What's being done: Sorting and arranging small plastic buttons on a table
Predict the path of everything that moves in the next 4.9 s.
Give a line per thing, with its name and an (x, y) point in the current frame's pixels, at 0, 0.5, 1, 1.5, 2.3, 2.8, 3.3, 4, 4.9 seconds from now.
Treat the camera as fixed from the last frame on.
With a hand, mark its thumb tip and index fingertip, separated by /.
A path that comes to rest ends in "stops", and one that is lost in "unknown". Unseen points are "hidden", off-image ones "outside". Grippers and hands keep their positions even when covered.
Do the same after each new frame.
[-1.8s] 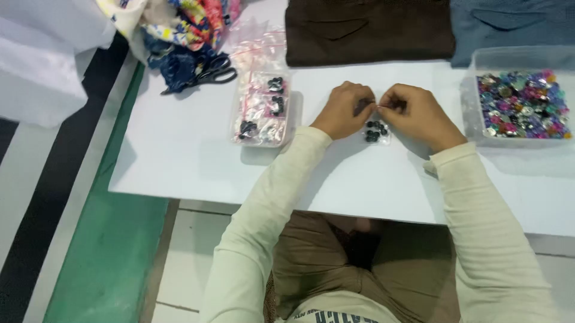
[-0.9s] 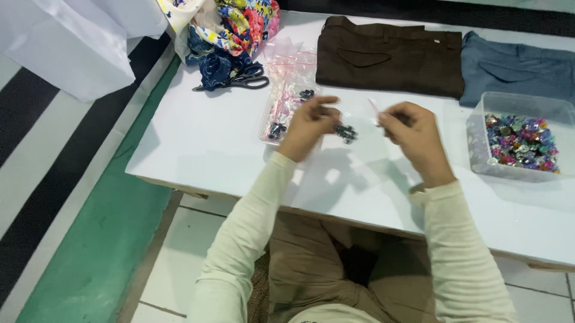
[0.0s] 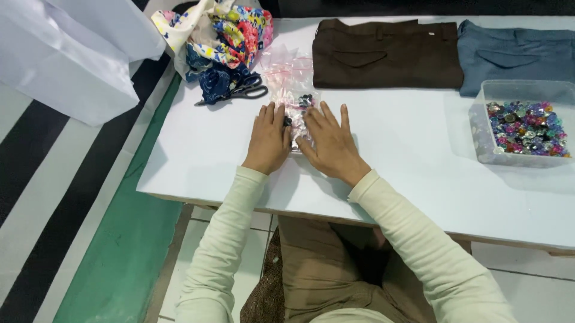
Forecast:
left hand: (289, 129)/(283, 106) (296, 132)/(293, 106) (412, 168)/(421, 154) (545, 146)/(554, 142) (526, 109)/(540, 109) (504, 117)/(513, 118) (544, 91)/(551, 95) (532, 97)/(545, 94) (522, 112)/(526, 111)
right hand: (297, 138)/(305, 116) (321, 137)/(333, 104) (438, 183)/(434, 165) outside outside outside outside (557, 105)/(552, 97) outside/(567, 100)

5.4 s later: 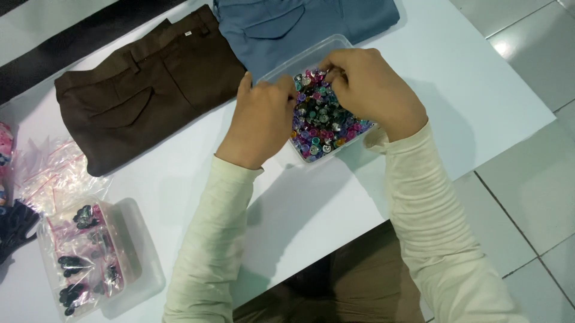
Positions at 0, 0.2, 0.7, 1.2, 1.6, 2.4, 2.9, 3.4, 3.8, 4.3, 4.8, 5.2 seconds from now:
small black button: hidden hidden hidden hidden hidden hidden (295, 79) (213, 123) (196, 142) (189, 146) stops
small black button: hidden hidden hidden hidden hidden hidden (312, 83) (248, 112) (202, 142) (198, 142) stops
left hand: (286, 99)/(289, 99) (292, 100)/(297, 95) (286, 92)/(286, 91) (295, 95)/(295, 99) (297, 103)/(298, 108) (290, 102)/(296, 103) (290, 82)/(304, 73) (207, 131)/(210, 122) (186, 153)/(191, 149) (179, 153)/(184, 145) (179, 156)/(181, 145) (172, 159)/(167, 143)
right hand: (339, 72)/(320, 72) (339, 97)/(312, 94) (336, 86)/(318, 89) (338, 78)/(319, 76) (332, 91)/(317, 95) (332, 100)/(323, 102) (320, 86)/(319, 93) (241, 127)/(233, 117) (200, 152)/(194, 151) (192, 151)/(182, 145) (192, 152)/(180, 146) (207, 152)/(190, 138)

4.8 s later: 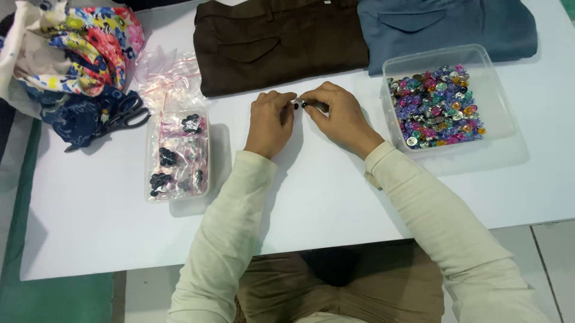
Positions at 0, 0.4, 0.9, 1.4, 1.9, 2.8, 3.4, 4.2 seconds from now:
left hand: (289, 108)/(295, 100) (284, 108)/(288, 93) (271, 112)/(262, 98) (290, 137)/(286, 121) (442, 105)/(460, 93) (420, 84)/(437, 69) (413, 121)/(422, 107) (406, 73)/(414, 71)
right hand: (309, 108)/(302, 99) (319, 113)/(312, 95) (323, 132)/(321, 116) (347, 200)/(345, 182) (524, 145)/(522, 127) (453, 111)/(441, 98) (469, 98)/(442, 90) (457, 111)/(444, 108)

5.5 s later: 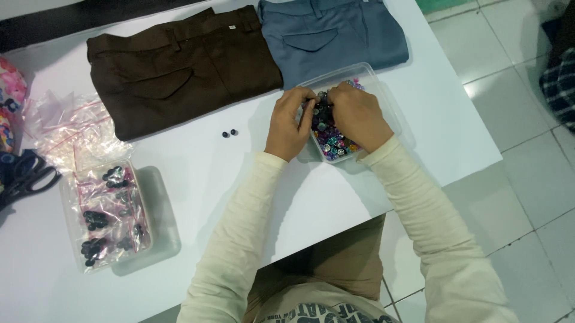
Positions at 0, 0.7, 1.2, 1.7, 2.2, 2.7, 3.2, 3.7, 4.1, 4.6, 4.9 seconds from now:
small black button: hidden (290, 119) (221, 143) (224, 141) stops
small black button: hidden (310, 112) (236, 138) stops
left hand: (312, 100)/(317, 98) (290, 121)/(290, 118) (221, 147)/(218, 143) (224, 146)/(221, 139) (214, 145)/(215, 138) (221, 156)/(215, 144) (301, 157)/(308, 150) (347, 124)/(351, 119) (315, 119)/(318, 116) (330, 93)/(333, 95) (328, 101)/(329, 103)
right hand: (341, 105)/(335, 104) (310, 119)/(308, 108) (238, 144)/(231, 139) (235, 142)/(231, 135) (238, 138)/(233, 132) (249, 150)/(243, 140) (341, 196)/(328, 182) (417, 161)/(413, 150) (374, 132)/(369, 134) (360, 127)/(358, 130) (361, 124)/(358, 127)

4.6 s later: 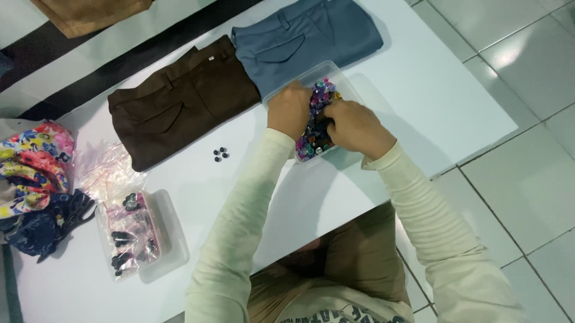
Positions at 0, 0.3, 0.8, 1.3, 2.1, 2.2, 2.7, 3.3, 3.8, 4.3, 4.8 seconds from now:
small black button: hidden hidden hidden hidden hidden hidden (305, 112) (247, 166) (231, 162) (230, 160) (227, 159)
left hand: (302, 100)/(305, 101) (304, 108)/(306, 109) (271, 112)/(278, 106) (279, 117)/(284, 120) (280, 120)/(285, 120) (280, 121)/(284, 120) (280, 119)/(283, 114) (224, 173)/(222, 168) (216, 173)/(214, 170) (208, 172)/(201, 165) (212, 173)/(208, 162)
right hand: (333, 127)/(333, 130) (330, 124)/(330, 127) (321, 120)/(315, 105) (320, 121)/(308, 121) (307, 106)/(305, 99) (308, 110)/(307, 104) (303, 115)/(297, 109) (235, 173)/(228, 166) (218, 165)/(216, 164) (221, 166)/(218, 162) (223, 162)/(218, 157)

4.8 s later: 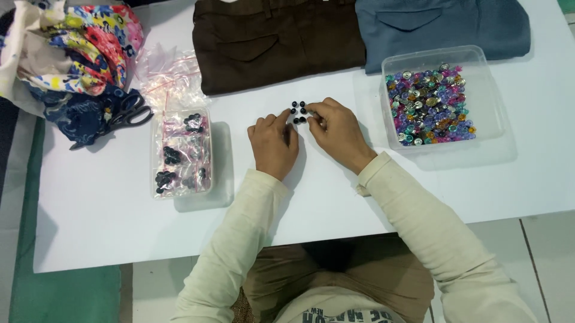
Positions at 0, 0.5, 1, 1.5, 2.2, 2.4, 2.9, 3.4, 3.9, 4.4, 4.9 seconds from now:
left hand: (290, 127)/(290, 114) (300, 136)/(304, 124) (385, 124)/(399, 115) (387, 88)/(381, 85) (410, 98)/(409, 104) (402, 110)/(410, 118) (401, 95)/(402, 103) (414, 98)/(415, 107) (435, 86)/(446, 85) (409, 58)/(428, 48) (401, 72)/(408, 71)
right hand: (311, 119)/(306, 112) (321, 129)/(314, 114) (445, 98)/(440, 101) (428, 107)/(418, 111) (470, 92)/(453, 91) (482, 80)/(464, 81) (493, 61)/(478, 44) (495, 60)/(479, 45) (499, 61)/(486, 45) (428, 95)/(428, 89) (449, 96)/(439, 92)

